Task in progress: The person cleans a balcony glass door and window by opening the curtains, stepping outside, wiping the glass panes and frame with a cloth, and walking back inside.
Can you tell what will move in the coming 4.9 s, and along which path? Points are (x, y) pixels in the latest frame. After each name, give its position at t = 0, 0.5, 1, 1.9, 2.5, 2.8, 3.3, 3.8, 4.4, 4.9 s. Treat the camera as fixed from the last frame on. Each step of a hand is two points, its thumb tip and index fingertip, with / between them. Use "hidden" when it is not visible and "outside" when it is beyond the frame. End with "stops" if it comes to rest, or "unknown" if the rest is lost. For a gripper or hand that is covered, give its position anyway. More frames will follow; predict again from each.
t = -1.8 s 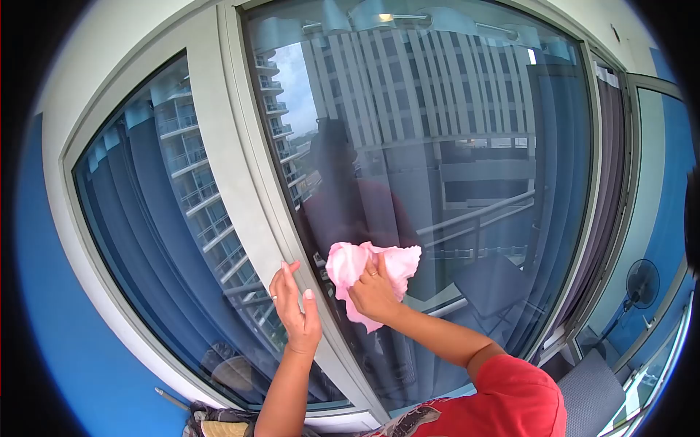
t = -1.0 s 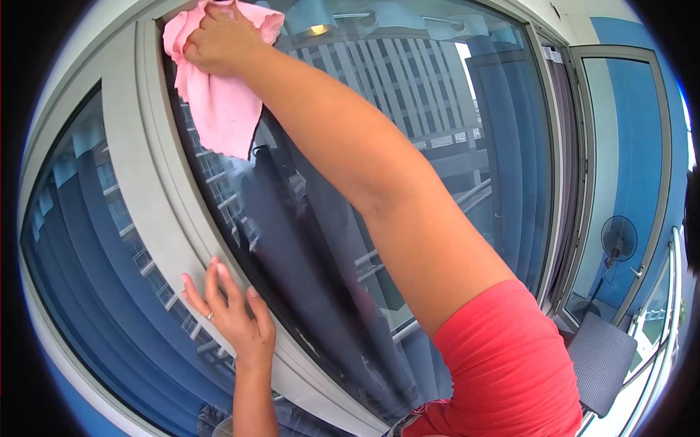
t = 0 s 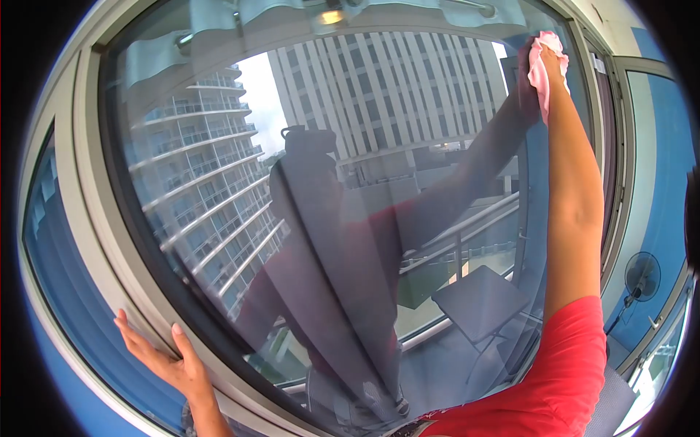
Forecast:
pink cleaning cloth: (545, 68) hidden hidden (537, 421) (549, 416) (549, 415) outside outside (511, 433) (503, 391)

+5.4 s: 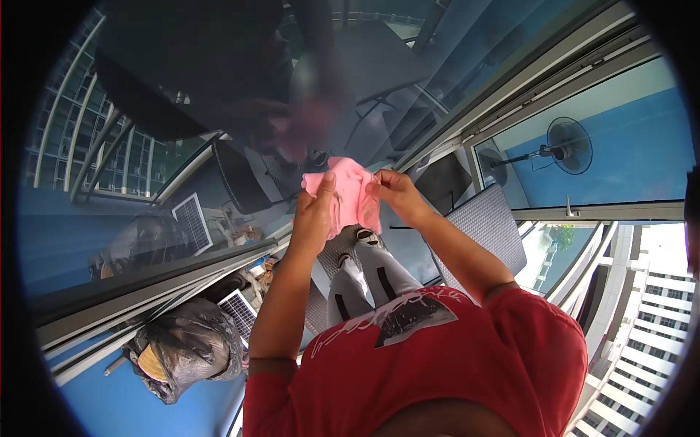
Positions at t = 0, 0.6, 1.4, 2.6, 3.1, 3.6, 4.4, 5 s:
pink cleaning cloth: (345, 194) (482, 173) hidden hidden hidden hidden hidden hidden
left hand: (328, 172)/(341, 188) (524, 241)/(543, 198) unknown
right hand: (375, 181)/(370, 182) (429, 173)/(430, 166) unknown

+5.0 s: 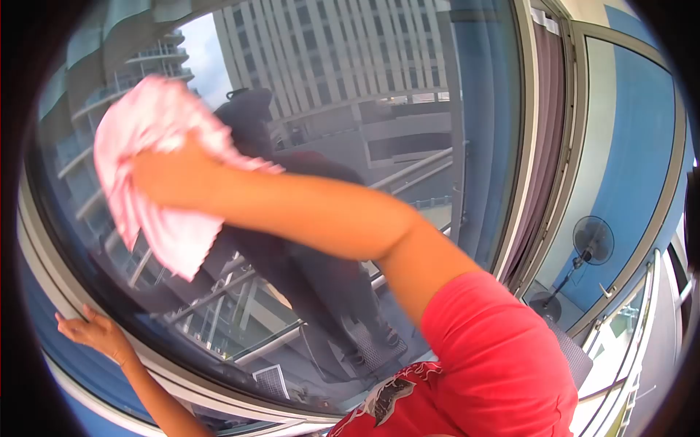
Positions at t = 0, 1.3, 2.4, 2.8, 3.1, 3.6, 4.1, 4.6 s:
pink cleaning cloth: (170, 169) (249, 205) (162, 340) (502, 164) (482, 176) (195, 360) (505, 197) (340, 303)
left hand: (81, 304)/(59, 318) (83, 307)/(57, 331) (92, 312)/(66, 332) (79, 315)/(62, 327) (83, 311)/(64, 328) (88, 307)/(65, 324) (69, 318)/(55, 324) (90, 311)/(66, 311)
right hand: (149, 177)/(149, 170) (217, 236)/(204, 217) (174, 388)/(168, 373) (495, 155)/(493, 154) (463, 166)/(460, 163) (206, 386)/(204, 385) (495, 190)/(494, 190) (358, 307)/(352, 312)

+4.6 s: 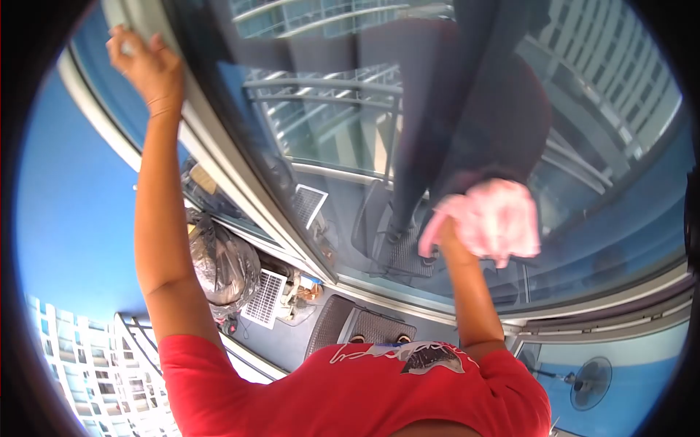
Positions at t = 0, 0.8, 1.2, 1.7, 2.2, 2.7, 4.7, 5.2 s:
pink cleaning cloth: (490, 222) (285, 233) (257, 259) hidden (222, 23) (303, 218) hidden (476, 342)
left hand: (162, 30)/(122, 26) (235, 231)/(215, 203) (220, 236)/(213, 186) (170, 234)/(150, 196) (191, 244)/(186, 222) (232, 270)/(226, 243) unknown
right hand: (501, 244)/(492, 243) (276, 253)/(275, 232) (262, 265)/(265, 247) unknown

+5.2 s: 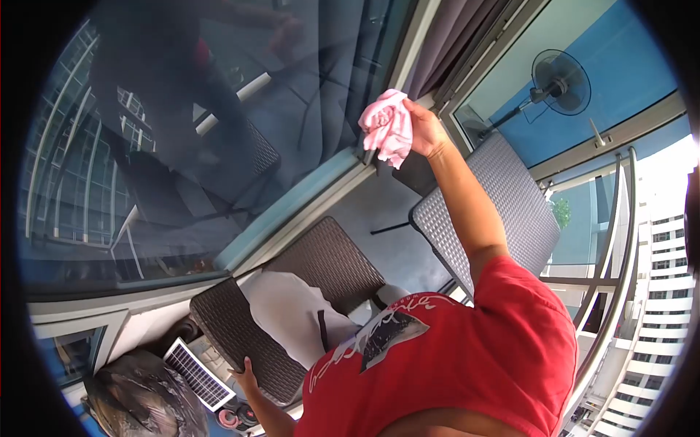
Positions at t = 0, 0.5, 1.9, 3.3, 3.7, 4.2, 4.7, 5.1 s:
pink cleaning cloth: (387, 127) (480, 178) (288, 158) (337, 75) (252, 137) (262, 241) (221, 195) (266, 168)
brown woven folding chair: (301, 286) (280, 319) (300, 344) stops
left hand: (240, 359)/(221, 368) (250, 360)/(226, 370) (297, 89)/(293, 91) (240, 107)/(230, 96) (173, 239)/(177, 202) (234, 250)/(234, 227) (170, 247)/(144, 221) (126, 68)/(137, 43)
right hand: (407, 98)/(386, 100) (492, 140)/(481, 145) (296, 149)/(307, 119) (377, 0)/(358, 8) (524, 14)/outside (294, 146)/(276, 124) (279, 105)/(257, 88) (264, 85)/(205, 91)

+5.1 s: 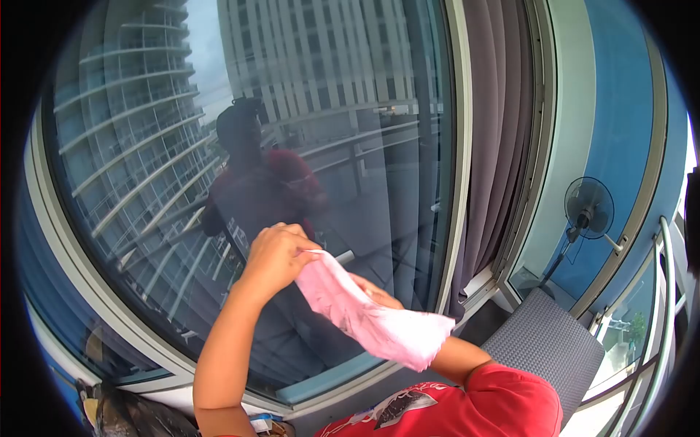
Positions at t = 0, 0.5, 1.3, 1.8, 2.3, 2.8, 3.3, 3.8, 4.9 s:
pink cleaning cloth: (366, 315) (462, 200) (433, 33) (222, 62) (98, 233) (421, 107) (193, 191) (183, 237) (138, 306)
left hand: (314, 261)/(318, 252) (392, 216)/(396, 187) (260, 280)/(252, 265) (187, 379)/(182, 368) outside/(191, 429) (220, 386)/(219, 377) (218, 415)/(218, 405) outside/(221, 432) outside
right hand: (369, 287)/(344, 281) (445, 191)/(465, 173) (424, 14)/(436, 1) (192, 41)/(208, 8) (82, 229)/(72, 205) (412, 82)/(424, 61) (170, 187)/(171, 168) (166, 241)/(153, 215) (134, 313)/(121, 295)

